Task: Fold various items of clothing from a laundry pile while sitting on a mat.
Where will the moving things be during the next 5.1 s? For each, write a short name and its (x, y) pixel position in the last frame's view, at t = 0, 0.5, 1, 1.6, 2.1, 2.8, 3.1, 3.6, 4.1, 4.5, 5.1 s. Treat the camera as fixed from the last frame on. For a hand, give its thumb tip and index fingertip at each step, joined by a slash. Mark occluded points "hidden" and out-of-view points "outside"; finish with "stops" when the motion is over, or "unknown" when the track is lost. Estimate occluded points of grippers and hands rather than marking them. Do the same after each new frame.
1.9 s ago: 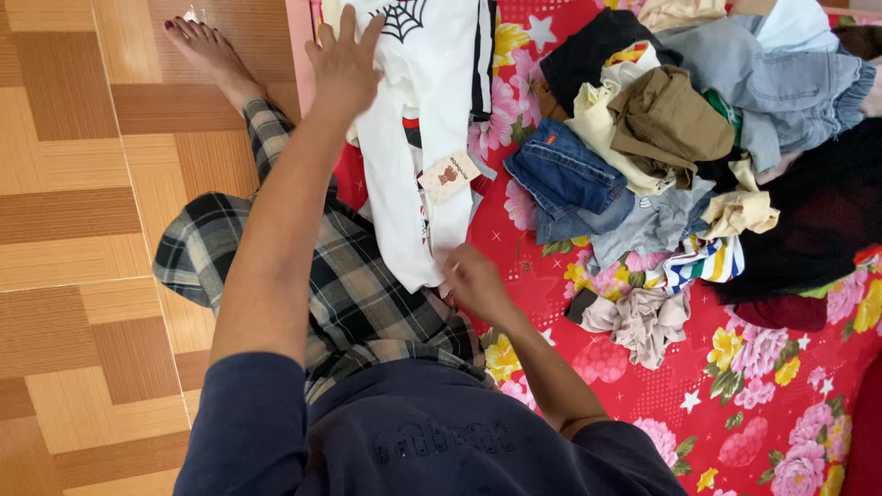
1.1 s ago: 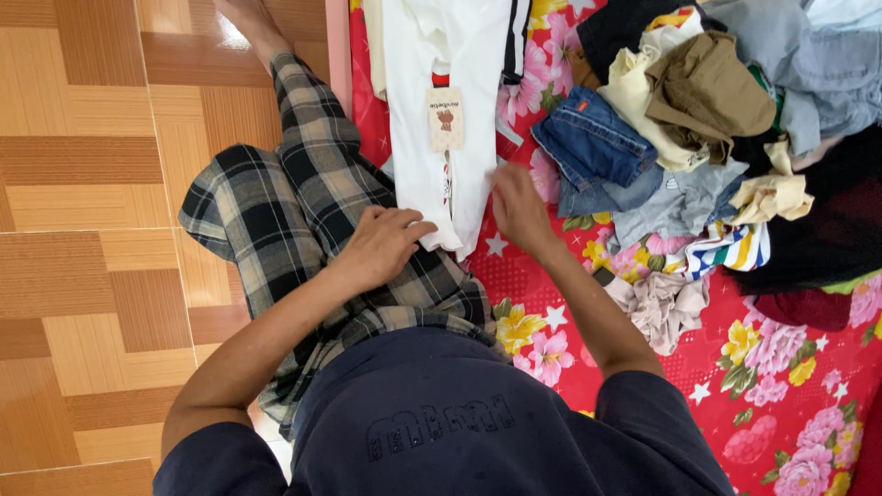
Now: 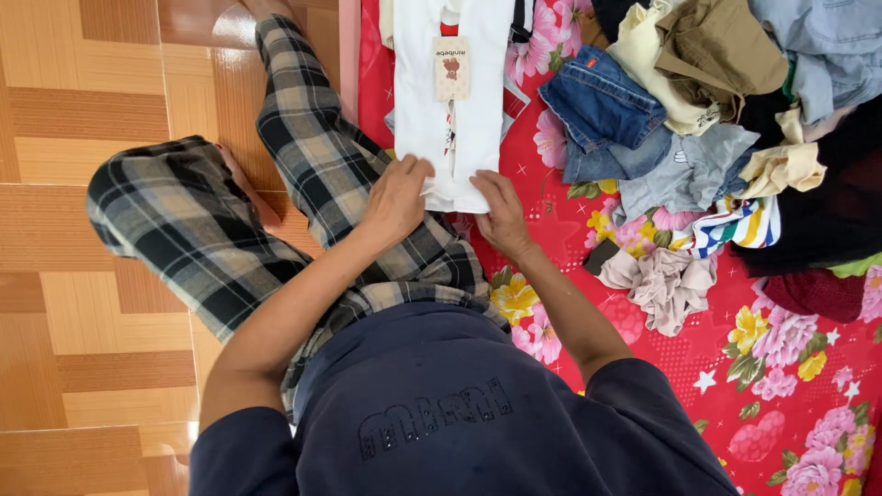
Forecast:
white shirt with spiderweb print: (449, 76) (445, 55) outside outside outside (499, 54) (528, 196) (535, 207) (530, 206) stops
grey Spider-Man garment with red trim: (513, 102) (513, 102) (513, 102) (513, 102) (513, 102) (513, 102) (513, 102) (513, 102) (474, 144) (491, 155) (468, 150)
left hand: (414, 195)/(426, 169) (405, 186)/(422, 150) outside (464, 32)/outside outside (455, 6)/(470, 5) (512, 164)/(516, 154) (496, 215)/(491, 188) (441, 173)/(463, 127) (461, 163)/(455, 109) (428, 134)/(413, 99)
right hand: (478, 206)/(474, 178) (497, 184)/(487, 164) outside (489, 4)/outside outside (571, 27)/(565, 2) (580, 181)/(575, 162) (563, 180)/(565, 159) (543, 177)/(548, 161) stops

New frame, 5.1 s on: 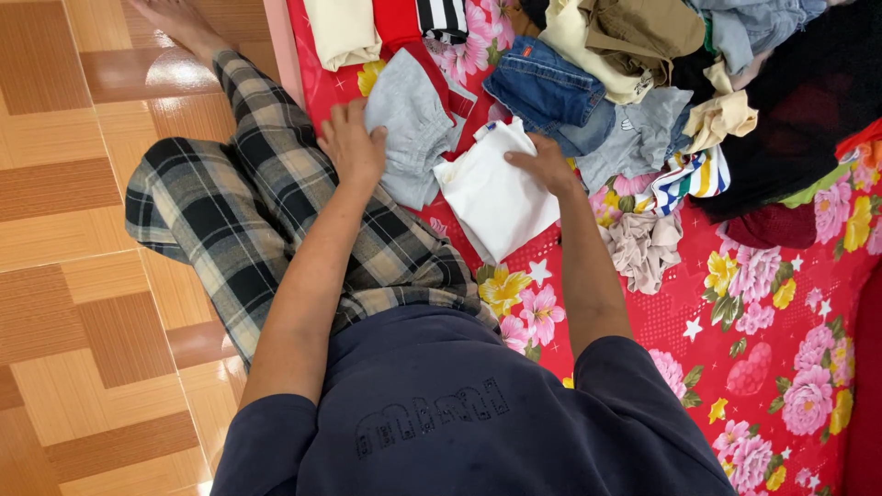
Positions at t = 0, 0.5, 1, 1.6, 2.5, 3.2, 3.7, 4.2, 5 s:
white shirt with spiderweb print: (496, 190) (490, 208) (378, 118) (377, 123) (434, 165) (435, 183) (447, 180) (438, 168) hidden
grey Spider-Man garment with red trim: (412, 127) (407, 128) (303, 59) (286, 68) (392, 92) (409, 114) (437, 112) (427, 115) (437, 155)
left hand: (384, 134)/(363, 101) (410, 145)/(392, 96) (295, 76)/(311, 62) (331, 95)/(287, 69) (390, 130)/(366, 92) (391, 157)/(397, 128) (419, 149)/(413, 111) (422, 153)/(435, 112) (450, 200)/(443, 137)
right hand: (507, 157)/(511, 143) (518, 185)/(508, 167) (391, 68)/(387, 50) (377, 63)/(388, 38) (478, 175)/(503, 157) (462, 134)/(434, 109) (451, 142)/(431, 80) (460, 138)/(439, 116) (454, 198)/(447, 130)

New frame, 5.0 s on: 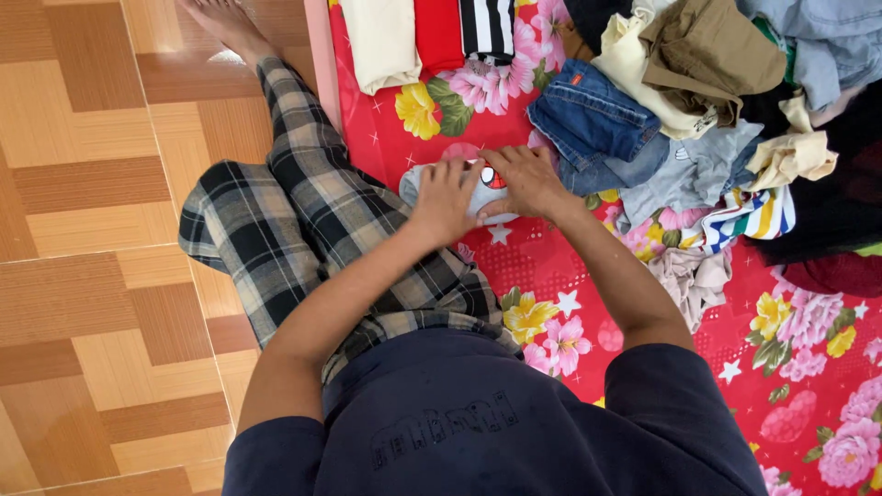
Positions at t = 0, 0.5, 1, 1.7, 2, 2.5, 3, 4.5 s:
white shirt with spiderweb print: hidden hidden hidden (462, 169) (490, 170) (504, 182) (515, 216) (505, 180)
grey Spider-Man garment with red trim: (469, 190) (477, 207) (482, 202) (501, 177) (531, 181) (573, 187) (518, 164) (516, 106)
left hand: (481, 223)/(478, 160) (473, 234)/(463, 181) (442, 170)/(413, 144) (463, 177)/(449, 155) (444, 161)/(423, 126) (486, 187)/(495, 120) (493, 211)/(504, 204) (498, 241)/(494, 231)
right hand: (484, 223)/(482, 153) (487, 239)/(483, 176) (501, 231)/(506, 190) (520, 174)/(522, 163) (518, 184)/(552, 157) (581, 192)/(584, 180) (583, 197)/(587, 183) (526, 131)/(540, 91)

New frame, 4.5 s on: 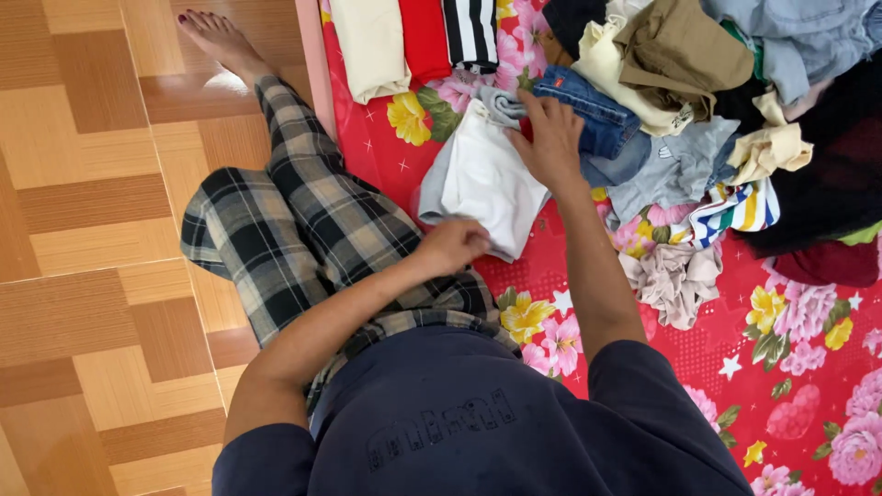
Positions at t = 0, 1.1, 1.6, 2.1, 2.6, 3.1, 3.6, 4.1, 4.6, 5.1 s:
white shirt with spiderweb print: (491, 183) (487, 218) (486, 205) (494, 220) hidden hidden hidden hidden hidden hidden
grey Spider-Man garment with red trim: (496, 110) (504, 165) (492, 160) (488, 183) (472, 175) (470, 202) (470, 206) (409, 143) (427, 114) (431, 131)
left hand: (488, 243)/(483, 234) (473, 175)/(495, 145) (493, 174)/(496, 133) (476, 193)/(487, 156) (477, 199)/(470, 132) (465, 246)/(440, 172) (439, 237)/(436, 191) (388, 69)/(354, 33) (464, 130)/(440, 76) (444, 125)/(413, 87)
right hand: (508, 134)/(518, 95) (510, 200)/(514, 153) (502, 170)/(504, 138) (504, 209)/(493, 153) (484, 199)/(487, 160) (500, 233)/(489, 173) (498, 243)/(489, 169) (413, 185)/(412, 162) (455, 140)/(455, 98) (453, 125)/(456, 97)

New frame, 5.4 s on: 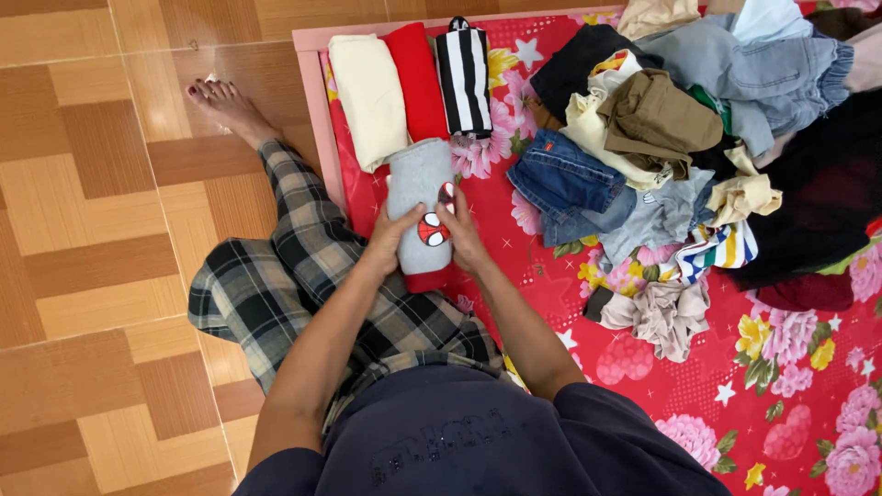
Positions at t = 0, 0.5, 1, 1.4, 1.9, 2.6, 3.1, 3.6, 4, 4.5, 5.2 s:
grey Spider-Man garment with red trim: (422, 212) (386, 227) (335, 234) (357, 221) (451, 215) (517, 245) (496, 257) (466, 306) stops
khaki pants: (659, 120) (659, 120) (659, 120) (659, 120) (659, 120) (659, 120) (672, 132) (647, 191) (496, 243) (466, 233) (558, 202)
left hand: (420, 205)/(403, 190) (412, 216)/(395, 198) (389, 234)/(360, 206) (407, 258)/(382, 212) (425, 257)/(424, 223) (449, 257)/(436, 242) (431, 248)/(413, 232) (506, 279)/(482, 239) (473, 254)/(473, 225) (354, 240)/(373, 210) (512, 302)/(511, 290)
right hand: (444, 201)/(446, 181) (411, 219)/(423, 193) (396, 219)/(407, 178) (390, 214)/(402, 169) (422, 202)/(438, 166) (669, 297)/(718, 292) (667, 147)/(720, 112) (719, 207)/(685, 185) (572, 236)/(531, 228) (603, 260)/(600, 236) (581, 277)/(594, 271)

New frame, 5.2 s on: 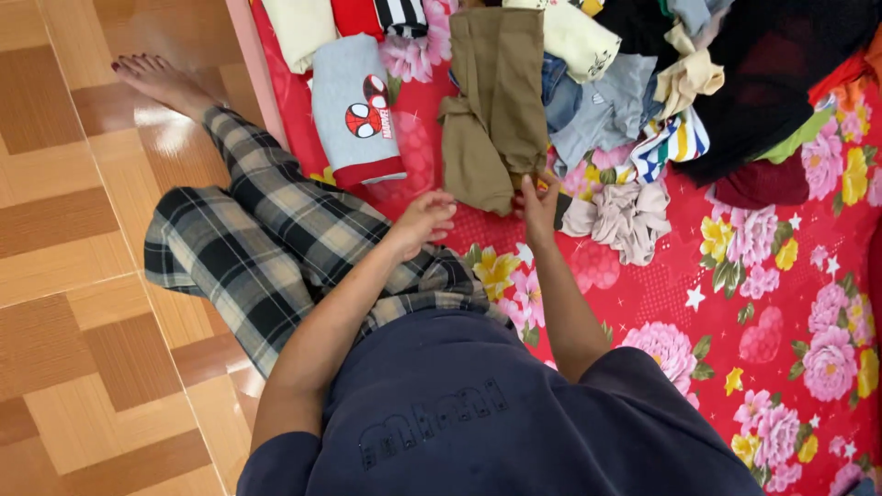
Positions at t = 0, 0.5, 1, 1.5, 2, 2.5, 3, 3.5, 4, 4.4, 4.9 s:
khaki pants: (496, 110) (506, 87) (485, 123) (468, 134) (471, 178) (547, 126) (486, 148) (476, 160) (484, 208) (456, 150) (441, 187)
left hand: (452, 207)/(453, 198) (478, 210)/(468, 156) (477, 220)/(468, 168) (503, 221)/(519, 193) (445, 135)/(457, 118) (460, 167)/(434, 144) (362, 154)/(361, 116) (401, 157)/(433, 144) (514, 265)/(492, 274) (351, 112)/(382, 108) (481, 236)/(471, 224)
right hand: (522, 177)/(536, 172) (540, 132)/(550, 121) (507, 192)/(522, 188) (476, 181)/(484, 168) (456, 149)/(440, 134) (507, 153)/(499, 139) (613, 122)/(623, 104) (566, 115)/(584, 101) (433, 140)/(402, 114) (556, 155)/(555, 173) (572, 121)/(562, 114)

